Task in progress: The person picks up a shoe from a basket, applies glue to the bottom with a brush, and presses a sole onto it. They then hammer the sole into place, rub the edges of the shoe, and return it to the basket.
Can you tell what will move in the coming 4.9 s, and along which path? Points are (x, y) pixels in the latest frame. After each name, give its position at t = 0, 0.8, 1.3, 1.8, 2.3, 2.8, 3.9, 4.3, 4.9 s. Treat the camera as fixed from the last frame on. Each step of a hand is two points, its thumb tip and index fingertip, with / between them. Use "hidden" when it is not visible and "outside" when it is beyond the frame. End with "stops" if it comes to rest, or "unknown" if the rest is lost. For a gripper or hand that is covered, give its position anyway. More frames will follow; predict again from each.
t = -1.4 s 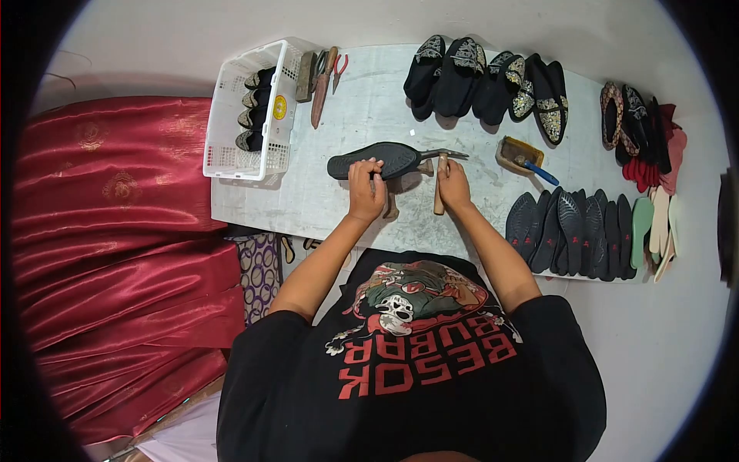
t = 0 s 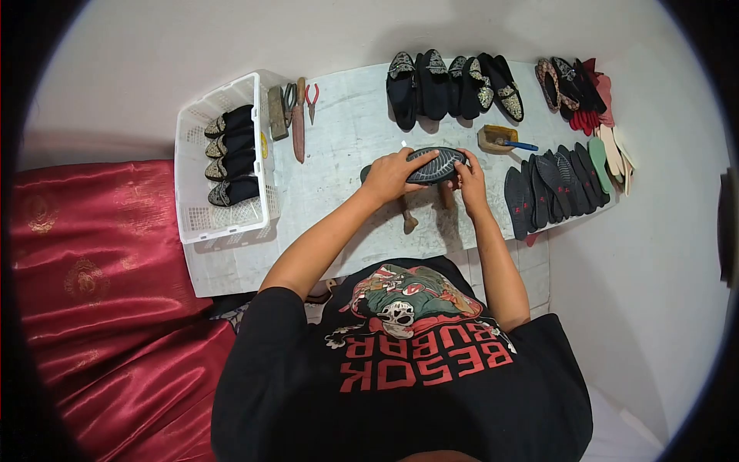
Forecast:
black loafer with patterned toe: (418, 166) (440, 149) (445, 143) (421, 133) (325, 181) (365, 178) (359, 234) (288, 220) (207, 195)
left hand: (426, 188)/(439, 152) (432, 173)/(442, 133) (443, 170)/(442, 128) (421, 158)/(409, 119) (292, 190)/(323, 162) (332, 184)/(372, 161) (305, 234)/(319, 212) (232, 219)/(248, 192) (171, 200)/(185, 188)
right hand: (456, 162)/(456, 150) (463, 142)/(462, 126) (462, 132)/(462, 116) (435, 122)/(434, 107) (399, 162)/(392, 157) (401, 203)/(397, 183) (395, 240)/(387, 226) (334, 216)/(325, 213) (208, 179)/(224, 184)

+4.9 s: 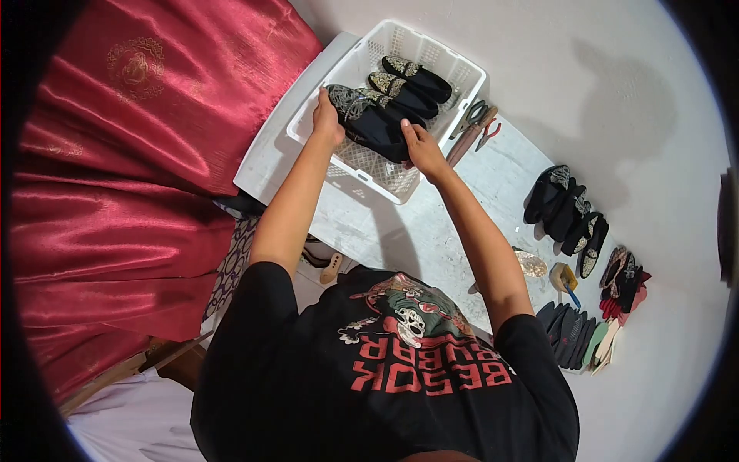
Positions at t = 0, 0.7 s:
black loafer with patterned toe: (369, 124) (361, 150)
left hand: (323, 86)/(341, 89) (338, 125)/(341, 129)
right hand: (402, 121)/(399, 135) (383, 147)/(387, 150)

